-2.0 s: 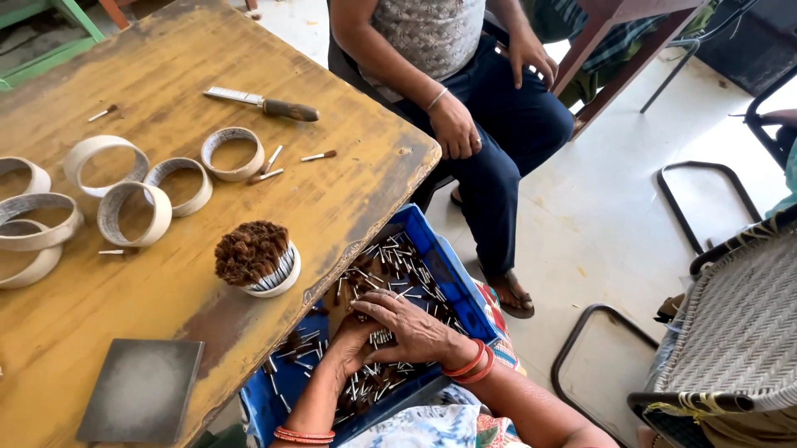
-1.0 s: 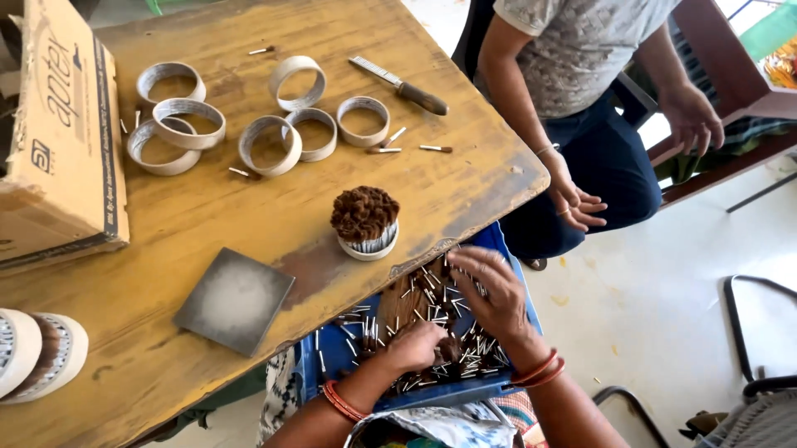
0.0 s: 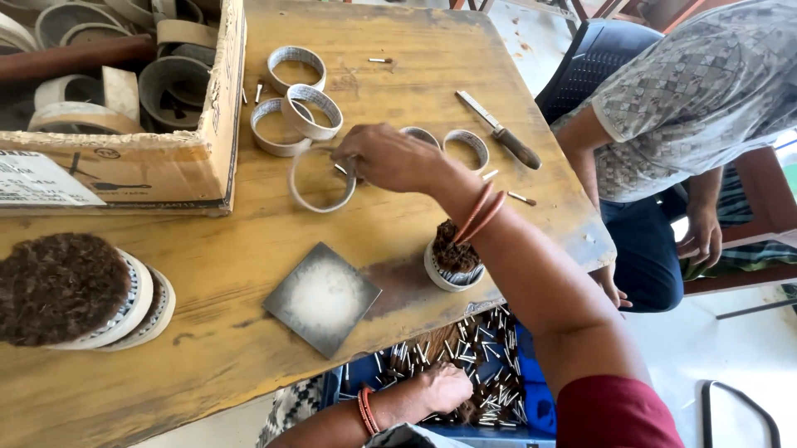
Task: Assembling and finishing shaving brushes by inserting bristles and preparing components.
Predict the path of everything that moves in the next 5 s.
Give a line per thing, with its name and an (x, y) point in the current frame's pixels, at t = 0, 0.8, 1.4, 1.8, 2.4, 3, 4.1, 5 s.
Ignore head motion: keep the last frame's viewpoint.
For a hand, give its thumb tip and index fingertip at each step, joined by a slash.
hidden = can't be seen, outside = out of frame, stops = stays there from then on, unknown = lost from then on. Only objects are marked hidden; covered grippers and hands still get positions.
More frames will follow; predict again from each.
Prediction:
empty cardboard ring: (323, 179) (341, 170) stops
bunch of brown brush tips: (463, 408) (474, 409) (481, 402) (482, 400) (520, 397) (524, 390) (510, 377) (512, 362)
left hand: (447, 399)/(450, 398) (457, 402)/(470, 404) (466, 418)/(480, 404) (469, 421)/(482, 404) (517, 373)/(520, 367) (514, 368)/(516, 355) (520, 382)/(520, 361) (532, 378)/(531, 359)
right hand: (356, 154)/(338, 151) (632, 361)/(615, 331) (611, 364)/(599, 338) (596, 368)/(585, 341) (545, 418)/(557, 359) (595, 437)/(568, 357) (505, 404)/(522, 344) (603, 366)/(616, 327)

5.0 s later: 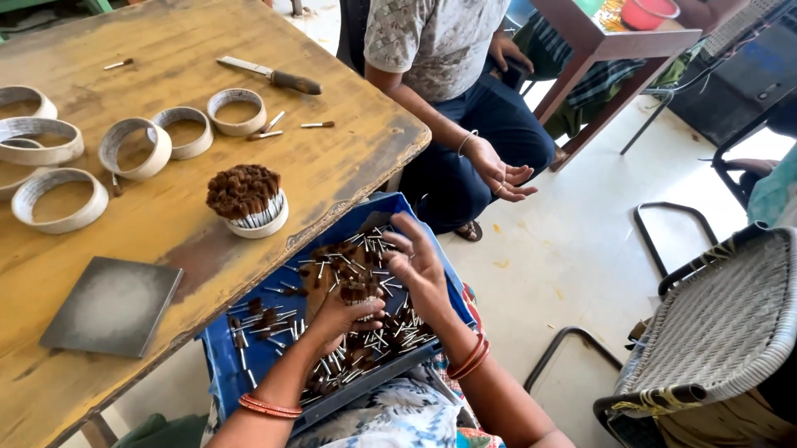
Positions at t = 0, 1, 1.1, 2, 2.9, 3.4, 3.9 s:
bunch of brown brush tips: (360, 297) (355, 292) (347, 285) (346, 285) (349, 295) (341, 280) (345, 268)
left hand: (380, 302)/(379, 286) (366, 309)/(353, 277) (358, 305)/(347, 281) (364, 288)/(356, 271) (367, 292)/(367, 273) (358, 286)/(351, 273) (358, 277)/(334, 219)
right hand: (397, 260)/(404, 222) (364, 301)/(358, 289) (362, 308)/(356, 298) (360, 292)/(356, 275) (346, 318)/(343, 275) (350, 308)/(337, 260) (345, 291)/(339, 258)

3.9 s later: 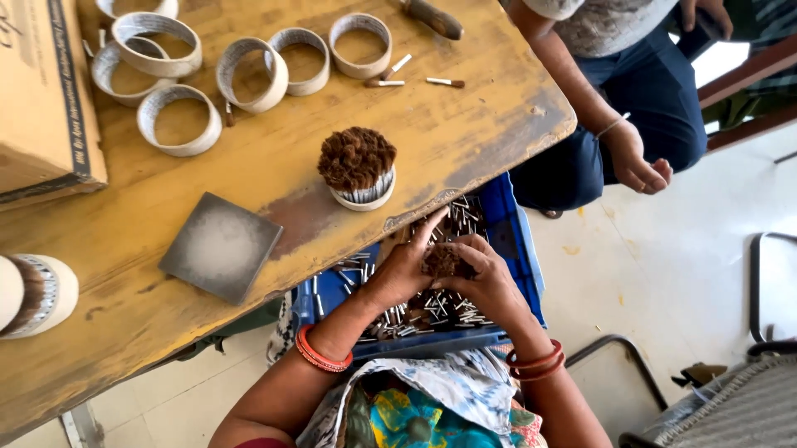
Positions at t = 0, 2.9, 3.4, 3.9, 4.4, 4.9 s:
bunch of brown brush tips: (442, 261) (294, 86) (301, 90) (277, 82) (321, 139) (338, 145)
left hand: (451, 274)/(445, 206) (315, 96)/(311, 119) (321, 99)/(317, 119) (301, 89)/(302, 103) (346, 138)/(348, 114) (360, 193)/(334, 59)

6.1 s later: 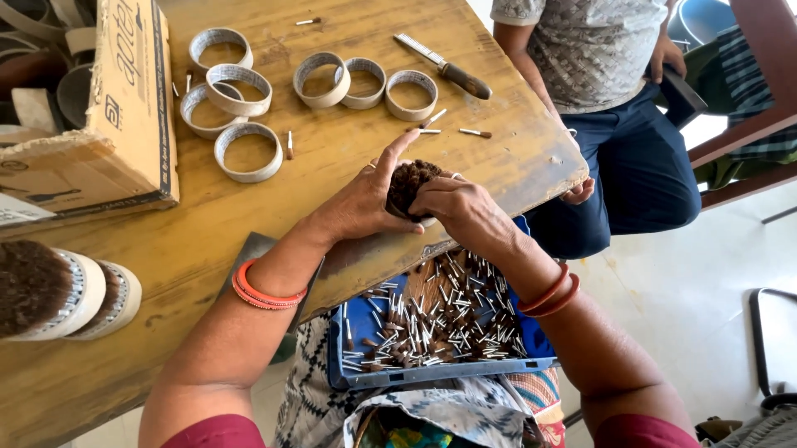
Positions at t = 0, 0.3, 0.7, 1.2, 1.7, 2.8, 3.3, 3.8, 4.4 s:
ring packed with brown brush tips: (413, 192) (398, 198) (404, 190) (398, 178) (396, 181) (439, 218) (435, 189) (417, 178) (417, 178)
left hand: (419, 235)/(412, 128) (415, 229)/(404, 123) (400, 227)/(388, 123) (386, 168)/(373, 102) (415, 166)/(400, 129) (443, 171)/(458, 186) (462, 186)/(451, 169) (429, 332)/(419, 288) (457, 333)/(428, 306)
right hand: (432, 209)/(416, 205) (394, 255)/(398, 167) (434, 176)/(437, 121) (424, 164)/(428, 128) (472, 276)/(469, 258) (481, 249)/(487, 231) (484, 293)/(485, 285) (483, 301)/(482, 289) (483, 302)/(470, 285)

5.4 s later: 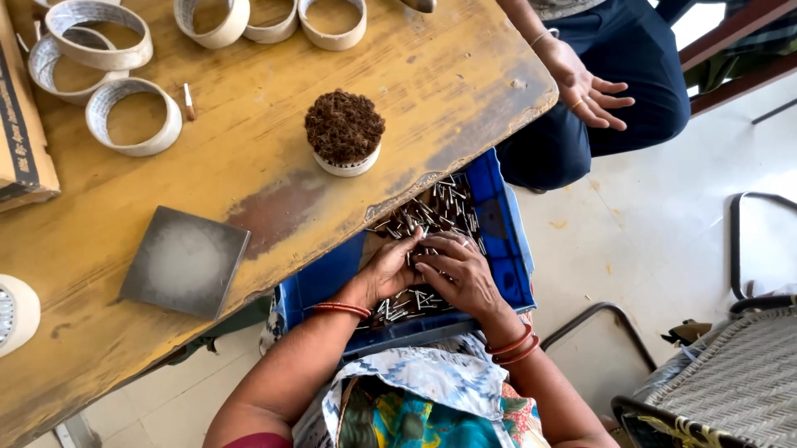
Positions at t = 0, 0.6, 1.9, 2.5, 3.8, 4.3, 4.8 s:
small bunch of brown brush tips: (420, 253) (422, 250) (413, 249) (408, 238) (411, 244) (407, 244) (414, 251)
left hand: (416, 228)/(434, 242) (419, 229)/(435, 241) (429, 251)/(432, 241) (421, 233)/(428, 230) (424, 241)/(431, 233) (413, 225)/(427, 231) (435, 268)/(442, 244)
right hand: (426, 265)/(420, 251) (444, 247)/(438, 235) (415, 268)/(416, 234) (430, 256)/(424, 236) (427, 257)/(422, 246) (417, 276)/(407, 264) (407, 281)/(405, 232)

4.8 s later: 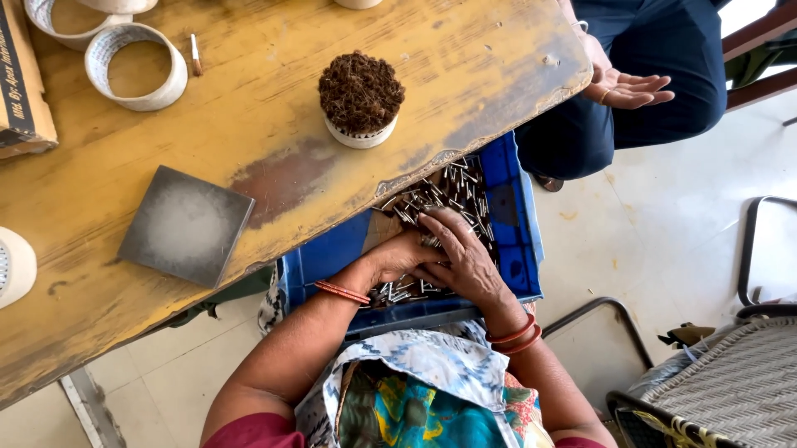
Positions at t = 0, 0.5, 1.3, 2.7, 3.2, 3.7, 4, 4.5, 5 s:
ring packed with brown brush tips: (361, 98) (361, 98) (361, 98) (384, 113) (376, 116) (371, 112) (359, 114) (380, 108) (372, 117)
small bunch of brown brush tips: (428, 236) (433, 224) (406, 143) (377, 119) hidden hidden hidden hidden hidden
left hand: (448, 255)/(455, 231) (451, 235)/(451, 222) (327, 176)/(263, 67) (397, 180)/(379, 32) (396, 176)/(366, 23) (394, 151)/(341, 6) (386, 159)/(339, 5) (400, 159)/(337, 13) (394, 174)/(350, 14)
right hand: (419, 266)/(421, 215) (435, 254)/(432, 240) (423, 142)/(396, 137) (393, 137)/(373, 129) (382, 129)/(374, 90) (357, 163)/(366, 65) (345, 173)/(372, 60) (424, 86)/(399, 35) (340, 173)/(369, 52)

